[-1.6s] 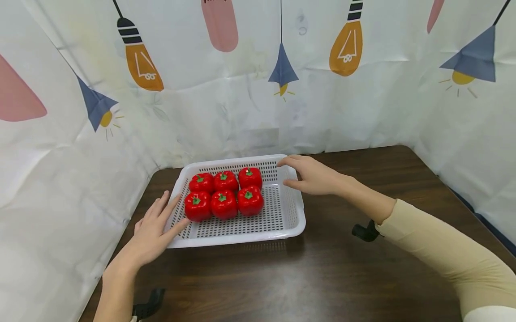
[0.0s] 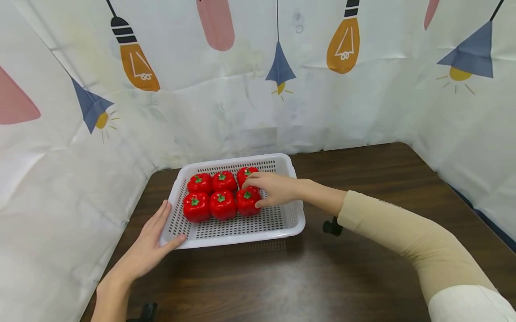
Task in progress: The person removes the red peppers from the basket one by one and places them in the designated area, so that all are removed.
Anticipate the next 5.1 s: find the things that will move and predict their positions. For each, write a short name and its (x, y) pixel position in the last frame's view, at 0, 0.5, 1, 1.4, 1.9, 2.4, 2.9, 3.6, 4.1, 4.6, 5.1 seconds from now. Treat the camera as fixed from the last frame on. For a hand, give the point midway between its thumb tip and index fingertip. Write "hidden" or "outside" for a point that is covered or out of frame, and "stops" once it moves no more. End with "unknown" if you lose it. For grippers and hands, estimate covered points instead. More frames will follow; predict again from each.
red bell pepper: (249, 201) (249, 202) (250, 202) (250, 203) (252, 204) (256, 202) (269, 190) (303, 169) (320, 167) (323, 170) (317, 172)
right hand: (241, 200) (238, 204) (238, 206) (240, 208) (241, 211) (244, 207) (258, 193) (295, 168) (313, 165) (314, 168) (308, 171)

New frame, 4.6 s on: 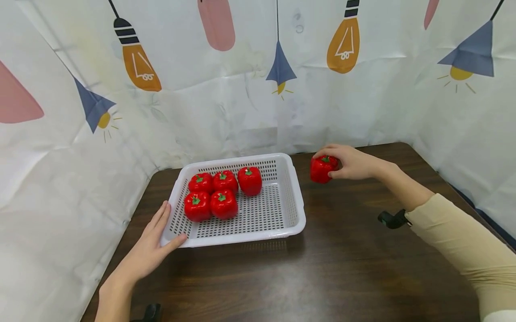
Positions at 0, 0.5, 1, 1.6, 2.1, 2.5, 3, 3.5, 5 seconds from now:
red bell pepper: (323, 169) (317, 172) (311, 175) (307, 175) stops
right hand: (315, 168) (308, 170) (302, 174) (297, 174) (298, 172) (293, 160) (269, 159) (252, 167) (235, 180)

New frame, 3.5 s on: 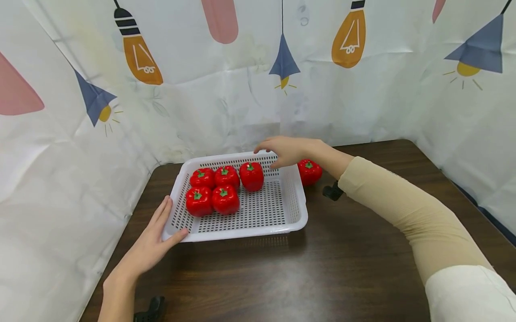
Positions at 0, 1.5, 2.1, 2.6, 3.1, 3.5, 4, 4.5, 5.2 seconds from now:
red bell pepper: (252, 176) (252, 178) (252, 181) (253, 185) (254, 186) (255, 185) (255, 185) (263, 178) (285, 161)
right hand: (254, 162) (237, 176) (238, 180) (238, 183) (239, 184) (239, 183) (241, 186) (250, 179) (275, 162)

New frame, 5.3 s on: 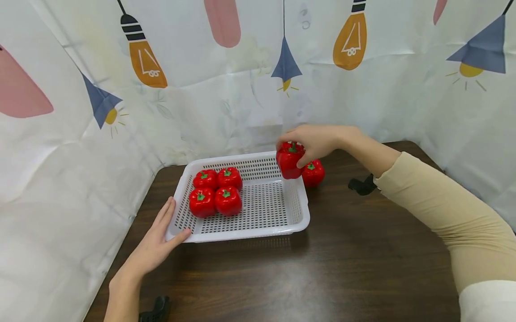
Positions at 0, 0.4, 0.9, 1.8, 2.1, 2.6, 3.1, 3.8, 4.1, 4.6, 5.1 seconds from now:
red bell pepper: (291, 159) (304, 154) (321, 144) (339, 160) (338, 166) (337, 170) stops
right hand: (281, 161) (295, 153) (314, 142) (331, 160) (330, 166) (328, 170) (325, 170) (326, 168) (323, 159) (285, 156) (250, 170)

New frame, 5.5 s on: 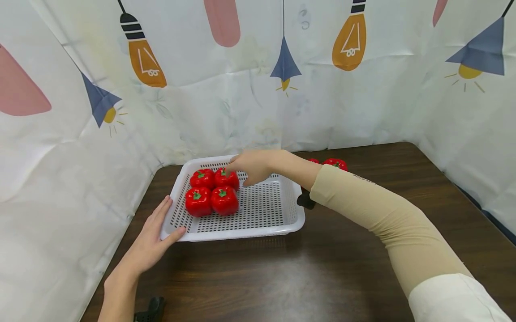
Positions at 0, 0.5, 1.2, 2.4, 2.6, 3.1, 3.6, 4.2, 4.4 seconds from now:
red bell pepper: (225, 200) (225, 200) (224, 202) (236, 201) (237, 197) (244, 184) (260, 171) (290, 156) (301, 152)
right hand: (226, 184) (215, 197) (214, 204) (223, 208) (223, 203) (230, 189) (248, 177) (279, 159) (290, 155)

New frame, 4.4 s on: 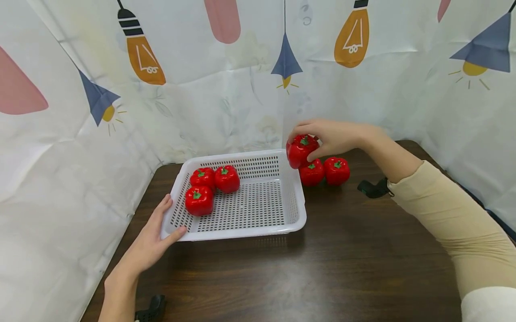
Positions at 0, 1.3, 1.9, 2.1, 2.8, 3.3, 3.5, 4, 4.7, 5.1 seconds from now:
red bell pepper: (302, 151) (362, 147) (368, 153) (367, 157) (363, 165) (361, 168) stops
right hand: (292, 154) (353, 147) (359, 153) (359, 156) (354, 164) (352, 166) (351, 166) (351, 166) (349, 156) (337, 149)

